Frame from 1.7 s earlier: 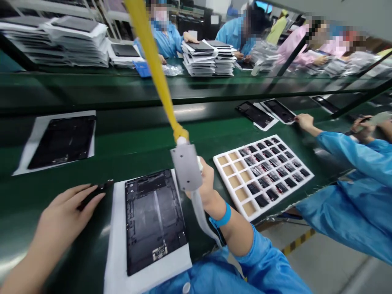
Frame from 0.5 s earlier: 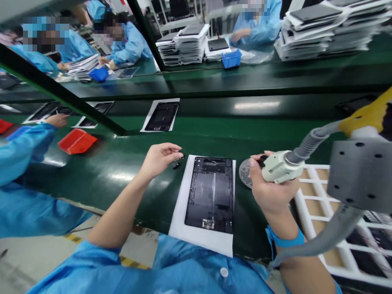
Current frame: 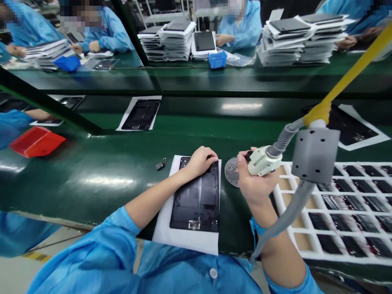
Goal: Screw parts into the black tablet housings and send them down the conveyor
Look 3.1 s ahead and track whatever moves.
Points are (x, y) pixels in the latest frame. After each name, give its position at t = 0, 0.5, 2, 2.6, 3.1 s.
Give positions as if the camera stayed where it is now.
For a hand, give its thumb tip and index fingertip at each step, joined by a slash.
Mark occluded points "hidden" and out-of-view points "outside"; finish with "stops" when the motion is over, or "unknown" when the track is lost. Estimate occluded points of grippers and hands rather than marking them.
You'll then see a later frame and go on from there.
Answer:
white electric screwdriver: (262, 161) (267, 162) (245, 140) (233, 142) (258, 143)
right hand: (238, 160)/(250, 151) (241, 157)/(252, 151) (222, 139)/(235, 134) (211, 140)/(225, 137) (234, 138)/(250, 136)

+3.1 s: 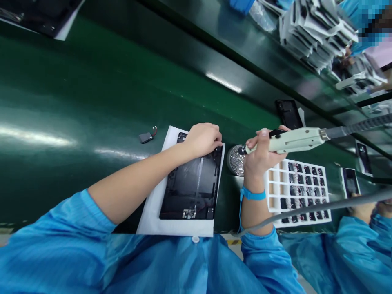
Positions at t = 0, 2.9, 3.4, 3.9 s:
white electric screwdriver: (291, 141) (239, 145) (267, 156) (260, 153)
black tablet housing on white foam sheet: (192, 179) hidden hidden (226, 56)
right hand: (266, 128)/(278, 130) (227, 137)/(235, 138) (259, 153)/(268, 147) (254, 151)/(265, 141)

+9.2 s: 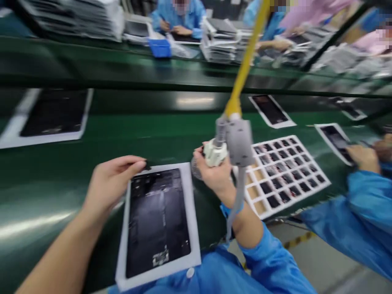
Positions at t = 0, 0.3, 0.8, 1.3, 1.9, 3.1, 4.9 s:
white electric screwdriver: (214, 153) (219, 153) (219, 154) (228, 144) (223, 143) (189, 149) (199, 141)
right hand: (194, 156)/(199, 148) (197, 156)/(204, 147) (196, 157)/(204, 148) (205, 143)/(220, 131) (202, 142)/(217, 131) (166, 151)/(182, 142) (178, 139)/(189, 138)

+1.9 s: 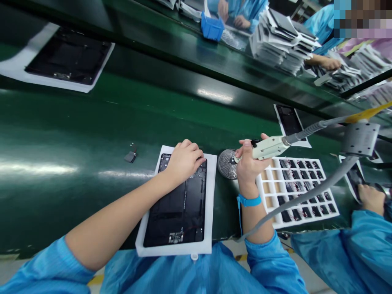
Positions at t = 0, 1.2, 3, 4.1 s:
white electric screwdriver: (267, 148) (240, 144) (242, 138) (264, 147)
right hand: (248, 140)/(261, 133) (216, 138)/(230, 134) (227, 130)/(231, 131) (242, 140)/(251, 136)

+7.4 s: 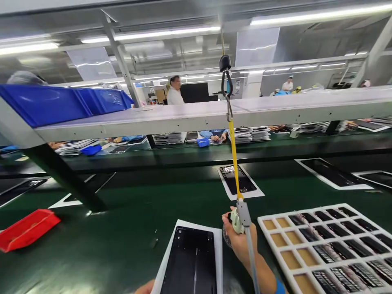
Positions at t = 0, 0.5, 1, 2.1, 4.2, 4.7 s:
white electric screwdriver: (236, 220) (237, 223) (240, 225) (240, 223) (244, 215) (246, 217)
black tablet housing on white foam sheet: hidden (177, 182) (169, 185) stops
black tablet housing on white foam sheet: (238, 179) (238, 179) (238, 179) hidden (200, 280) (200, 280)
right hand: (223, 221)/(226, 216) (223, 221)/(223, 215) (224, 224)/(226, 216) (223, 224)/(229, 215) (227, 218)/(229, 207) (229, 220)/(235, 209)

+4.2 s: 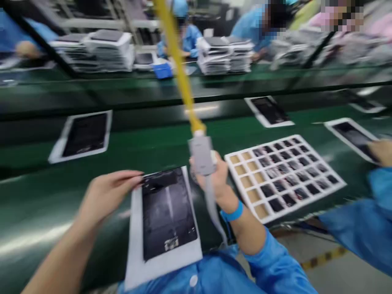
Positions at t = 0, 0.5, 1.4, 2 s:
white electric screwdriver: (209, 159) (211, 161) (216, 150) (210, 151)
right hand: (190, 165)/(193, 154) (192, 167)/(200, 155) (194, 150)/(207, 143) (190, 151)/(202, 146)

